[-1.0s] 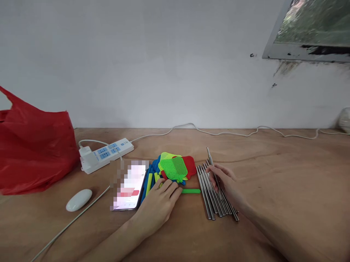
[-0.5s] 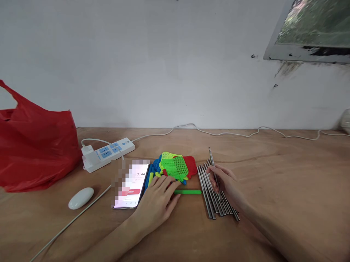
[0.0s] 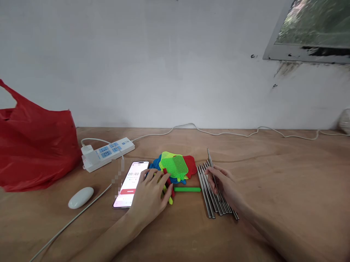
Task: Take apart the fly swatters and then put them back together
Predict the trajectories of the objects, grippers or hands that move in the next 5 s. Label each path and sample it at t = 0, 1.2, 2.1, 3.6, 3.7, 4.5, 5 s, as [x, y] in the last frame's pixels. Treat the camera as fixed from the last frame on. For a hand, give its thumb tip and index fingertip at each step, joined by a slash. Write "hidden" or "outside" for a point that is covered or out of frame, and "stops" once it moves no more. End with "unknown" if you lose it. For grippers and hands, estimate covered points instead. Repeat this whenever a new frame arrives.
telescopic metal rod: [214, 173] [201, 181] [198, 182] [195, 194] [195, 194] [195, 193] [191, 189]
red swatter handle grip: [170, 186] [183, 197] [181, 195] hidden hidden hidden hidden
red mesh swatter head: [189, 165] [189, 165] [189, 165] [189, 165] [189, 165] [193, 167] [203, 167]
left hand: [170, 183]/[172, 177] [186, 198]/[188, 196] [184, 196]/[182, 197] [186, 202]/[179, 215] [186, 202]/[179, 215] [187, 202]/[179, 216] [184, 198]/[178, 210]
right hand: [208, 167]/[206, 176] [210, 169]/[203, 177] [211, 170]/[210, 175] [195, 182]/[192, 163] [192, 183]/[190, 158] [189, 185]/[182, 157] [201, 187]/[195, 152]

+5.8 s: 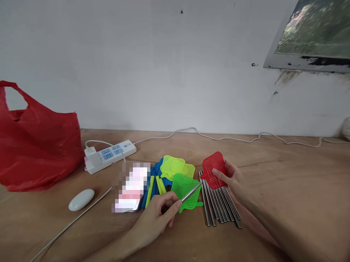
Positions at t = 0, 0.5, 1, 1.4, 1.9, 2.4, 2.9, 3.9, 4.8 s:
telescopic metal rod: [190, 192] [191, 192] [192, 194] [193, 197] [193, 197] [193, 198] [191, 201] [193, 201] [201, 190]
red mesh swatter head: [214, 170] [217, 172] [221, 174] [222, 174] [220, 177] [220, 178] [219, 182] [220, 180] [215, 159]
left hand: [185, 201]/[177, 214] [185, 201]/[177, 214] [185, 204]/[178, 216] [185, 205]/[179, 216] [185, 205]/[179, 218] [185, 207]/[184, 220] [187, 209]/[180, 231] [187, 208]/[188, 222] [190, 233]/[177, 239]
right hand: [214, 170]/[213, 163] [220, 166]/[216, 163] [222, 167]/[218, 166] [223, 168]/[220, 166] [220, 170]/[216, 169] [221, 173]/[216, 174] [217, 180]/[214, 185] [218, 172]/[214, 176] [212, 172]/[209, 176]

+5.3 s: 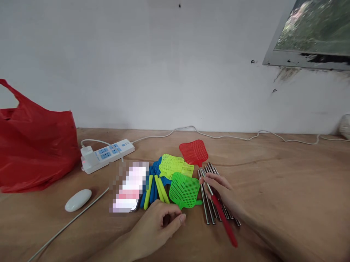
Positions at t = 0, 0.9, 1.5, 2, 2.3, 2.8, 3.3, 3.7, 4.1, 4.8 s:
telescopic metal rod: [208, 185] [224, 174] [221, 175] stops
red swatter handle grip: [225, 222] [243, 208] [239, 209] stops
red mesh swatter head: [194, 152] [213, 158] stops
green mesh swatter head: [185, 190] [185, 190] [185, 190] [185, 190] [185, 190] [185, 190] [185, 191] [184, 187] [185, 180] [185, 180]
telescopic metal rod: hidden hidden hidden hidden hidden [230, 200] [225, 187] [231, 189] [230, 180] [192, 197]
left hand: [186, 214]/[181, 233] [184, 220]/[180, 235] [185, 220]/[181, 236] [184, 220]/[181, 235] [184, 221]/[180, 236] [184, 220]/[181, 235] [180, 213]/[181, 219] [182, 218]/[189, 211] [178, 211]/[185, 206] [178, 204]/[177, 209]
right hand: [203, 176]/[201, 184] [224, 176]/[227, 176] [223, 174]/[219, 172] [221, 177]/[222, 180] [219, 177]/[220, 178] [218, 182]/[219, 183] [219, 168]/[220, 173] [218, 167]/[218, 171] [219, 165]/[214, 174] [199, 197]/[192, 194]

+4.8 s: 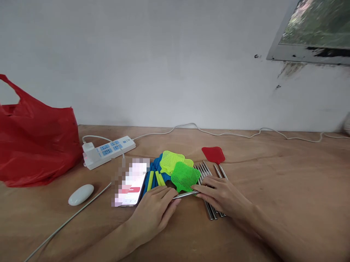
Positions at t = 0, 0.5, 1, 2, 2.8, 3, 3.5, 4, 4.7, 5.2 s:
telescopic metal rod: [192, 193] [196, 193] [201, 186] [197, 200] [199, 206] [206, 205] [202, 204] [204, 208] [197, 205] [192, 214]
left hand: [179, 199]/[178, 204] [181, 199]/[174, 213] [175, 191]/[172, 205] [170, 202]/[168, 215] [174, 207]/[171, 220] [163, 204]/[162, 217] [162, 208]/[157, 216] [171, 199]/[161, 222] [168, 176]/[168, 199] [186, 186]/[170, 209]
right hand: [199, 193]/[193, 190] [204, 192]/[202, 192] [207, 185]/[206, 184] [203, 201]/[207, 203] [204, 208]/[209, 213] [218, 205]/[224, 213] [226, 205]/[226, 203] [222, 209]/[229, 215] [205, 207]/[211, 215] [197, 216]/[203, 224]

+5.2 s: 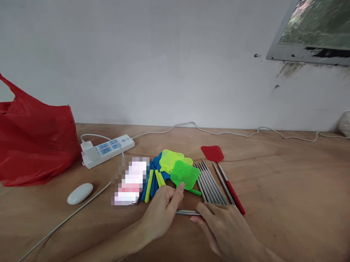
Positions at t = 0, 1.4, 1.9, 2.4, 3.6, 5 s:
green mesh swatter head: [185, 175] [185, 175] [186, 176] [181, 179] [167, 223] [164, 221]
telescopic metal rod: [192, 213] [211, 175] [207, 173] [207, 176] [203, 188] [201, 198]
left hand: [186, 185]/[170, 208] [175, 174]/[172, 185] [175, 190]/[185, 184] [166, 179]/[180, 176] [182, 195]/[177, 194] [176, 176]/[178, 188]
right hand: [197, 215]/[202, 223] [212, 182]/[209, 185] [206, 170]/[204, 176] [207, 173]/[200, 180] [210, 182]/[215, 195] [205, 183]/[212, 201]

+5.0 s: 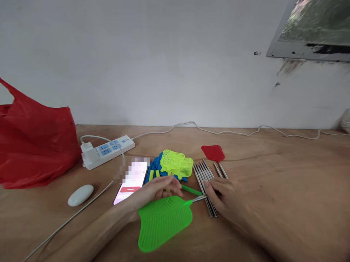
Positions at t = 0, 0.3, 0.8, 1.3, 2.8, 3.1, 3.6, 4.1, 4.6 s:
green mesh swatter head: [164, 222] [184, 147] [205, 132] [207, 131] [248, 144] [247, 145] [242, 153] [239, 153] [239, 154]
telescopic metal rod: [202, 197] [210, 172] [211, 180] [210, 175] [210, 177] [210, 179] [207, 179] [208, 175] [209, 176]
green swatter handle grip: [190, 190] [190, 190] [192, 192] [190, 195] [188, 203] [188, 202] [187, 197] [187, 193] [187, 196]
left hand: [176, 176]/[178, 188] [165, 166]/[171, 172] [189, 207]/[195, 197] [189, 206]/[188, 206] [189, 210]/[190, 207] [190, 207]/[190, 205] [193, 201]/[189, 201] [187, 196]/[184, 214] [189, 200]/[185, 216]
right hand: [205, 183]/[213, 201] [212, 168]/[211, 182] [210, 170]/[206, 172] [210, 169]/[203, 168] [217, 167]/[211, 174] [215, 170]/[209, 176] [205, 180]/[199, 185] [210, 172]/[200, 180] [207, 175]/[199, 183]

